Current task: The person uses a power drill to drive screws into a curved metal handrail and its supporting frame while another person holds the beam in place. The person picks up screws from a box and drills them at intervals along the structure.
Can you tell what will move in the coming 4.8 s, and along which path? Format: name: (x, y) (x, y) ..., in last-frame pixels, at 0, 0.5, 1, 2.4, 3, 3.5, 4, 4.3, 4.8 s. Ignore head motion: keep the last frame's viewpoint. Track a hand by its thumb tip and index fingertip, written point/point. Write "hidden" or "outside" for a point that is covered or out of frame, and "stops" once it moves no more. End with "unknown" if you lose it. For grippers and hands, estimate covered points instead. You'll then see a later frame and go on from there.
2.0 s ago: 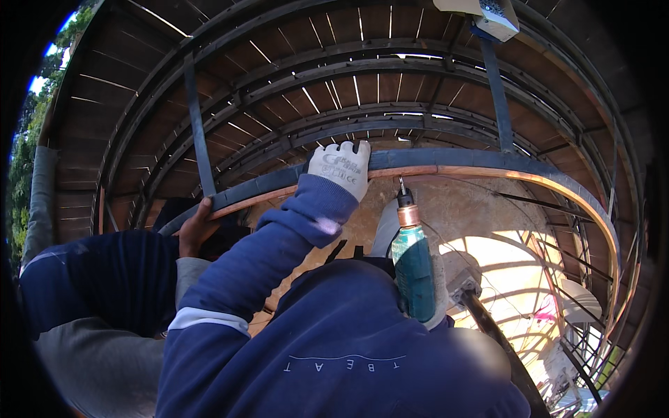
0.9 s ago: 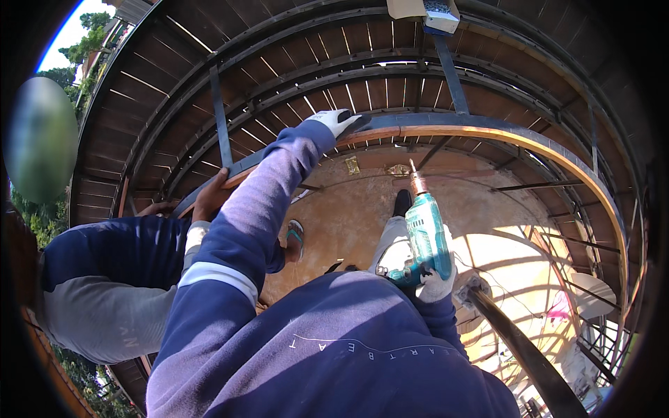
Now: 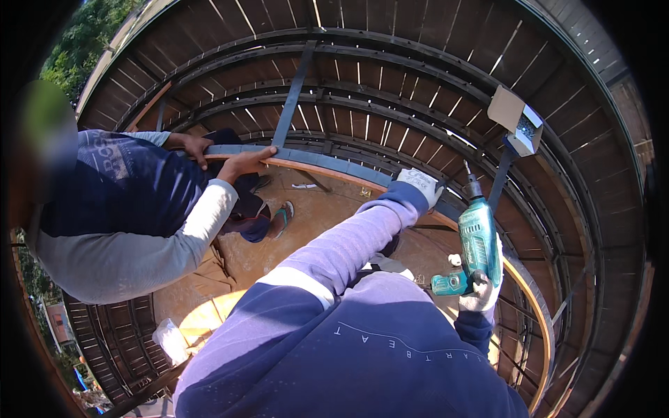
teal power drill: (477, 238) (528, 261) (539, 254) (539, 240) (500, 235) (530, 239) (545, 242) (537, 225) (458, 243)
small metal screw: hidden hidden hidden (499, 156) (446, 221) (474, 188) (495, 160) (505, 146) (373, 187)
left hand: (440, 191)/(426, 190) (497, 141)/(500, 132) (516, 133)/(512, 122) (494, 158)/(491, 156) (438, 213)/(435, 205) (523, 130)/(521, 123) (523, 116)/(521, 108) (499, 136)/(496, 129) (367, 187)/(366, 166)
right hand: (486, 270)/(489, 243) (532, 286)/(536, 256) (540, 277)/(543, 255) (547, 271)/(541, 236) (520, 264)/(504, 218) (537, 276)/(532, 229) (549, 271)/(548, 238) (549, 264)/(541, 216) (483, 280)/(465, 218)

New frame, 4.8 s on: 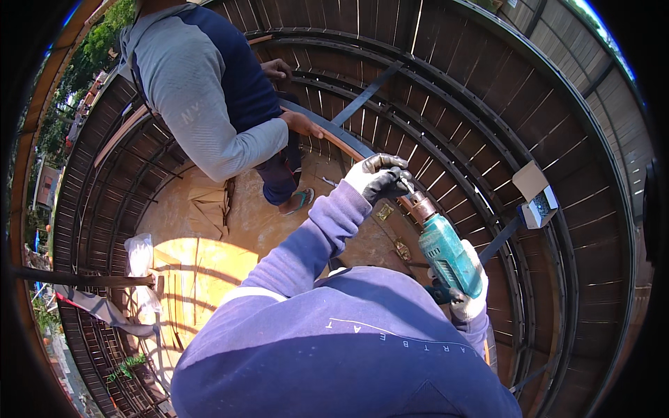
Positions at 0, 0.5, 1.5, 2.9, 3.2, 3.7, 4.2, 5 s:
teal power drill: (446, 253) (371, 234) (342, 239) (325, 218) stops
small metal screw: (400, 178) (332, 167) (360, 171) (369, 173) stops
left hand: (396, 173)/(402, 162) (324, 170)/(335, 158) (360, 171)/(366, 174) (370, 168)/(376, 177) (369, 171)/(375, 176) (360, 181)/(367, 188) (347, 204)/(349, 210) (348, 201)/(350, 207)
right hand: (456, 289)/(460, 241) (376, 283)/(393, 231) (330, 250)/(349, 241) (305, 231)/(327, 223) (303, 230)/(328, 222) (299, 227)/(331, 223) (301, 225)/(324, 213) (301, 222)/(329, 215)

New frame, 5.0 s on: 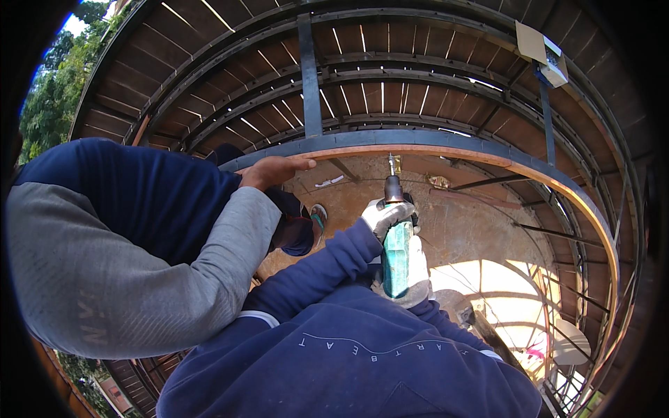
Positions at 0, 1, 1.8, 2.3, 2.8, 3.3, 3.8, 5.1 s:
right hand: (377, 270)/(397, 235) (379, 270)/(397, 236) (378, 268)/(399, 234) (380, 269)/(391, 239) (384, 257)/(395, 235) (381, 265)/(398, 234) (380, 270)/(406, 231) (395, 254)/(396, 235)

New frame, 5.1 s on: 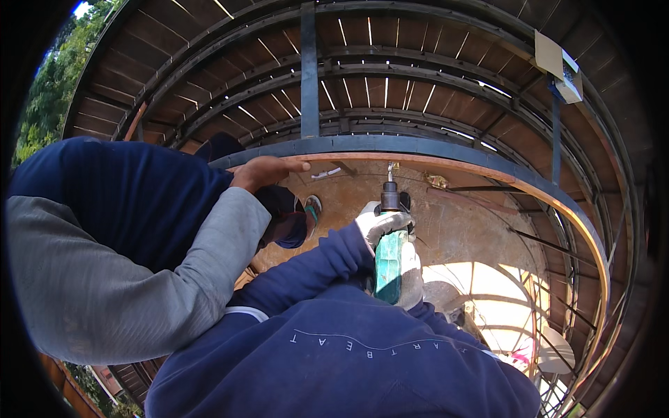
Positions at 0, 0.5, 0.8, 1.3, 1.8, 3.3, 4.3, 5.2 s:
teal power drill: (389, 253) (388, 250) (388, 249) (391, 250) (375, 256) (536, 177) (561, 208) (570, 205)
left hand: (405, 218)/(407, 219) (404, 214)/(408, 216) (404, 211)/(408, 213) (403, 212)/(409, 214) (394, 224)/(394, 225) (540, 136)/(510, 126) (554, 82)/(551, 77) (561, 93)/(557, 81)
right hand: (387, 263)/(390, 242) (401, 262)/(390, 242) (379, 261)/(387, 239) (371, 281)/(395, 242) (401, 280)/(392, 246) (545, 178)/(506, 171) (559, 210)/(564, 195) (563, 196)/(565, 188)

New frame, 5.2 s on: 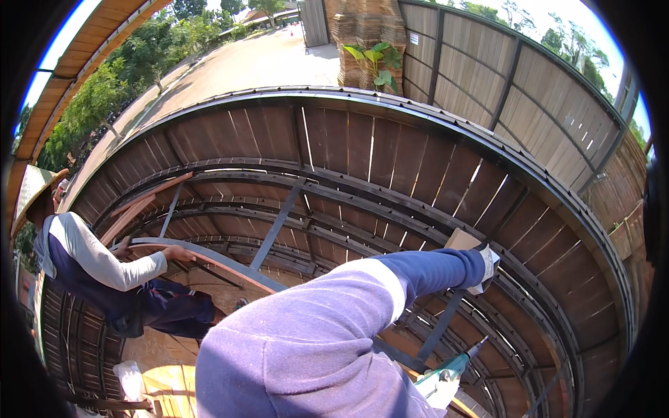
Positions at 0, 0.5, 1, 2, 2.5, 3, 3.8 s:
teal power drill: (444, 378) (445, 378) (444, 373) (250, 339) (200, 337) (192, 317) (192, 317)
small metal screw: hidden hidden hidden (223, 287) (181, 287) (185, 269) (204, 271)
left hand: (477, 282)/(479, 271) (481, 261)/(483, 249) (389, 257)/(394, 256) (207, 289)/(208, 289) (178, 291)/(182, 286) (181, 273)/(187, 270) (205, 269)/(203, 274)
right hand: (436, 369)/(446, 363) (443, 368)/(448, 359) (438, 379)/(446, 363) (250, 349)/(250, 320) (194, 348)/(206, 318) (186, 329)/(202, 300) (184, 324)/(206, 306)

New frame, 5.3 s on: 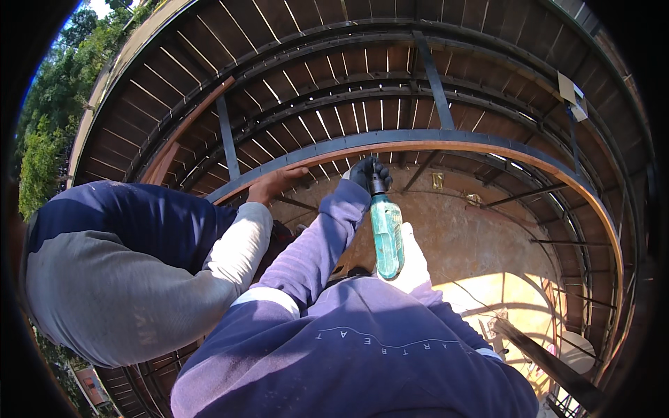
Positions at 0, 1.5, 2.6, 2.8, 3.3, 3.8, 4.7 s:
left hand: (369, 155)/(375, 160) (394, 208)/(395, 202) (395, 208)/(397, 205) (400, 209)/(401, 206) (398, 209)/(399, 208) stops
right hand: (382, 262)/(409, 228) (382, 257)/(401, 231) (379, 243)/(388, 231) (410, 227)/(392, 229) (407, 226)/(391, 230) (404, 225)/(389, 229) (406, 217)/(389, 224)

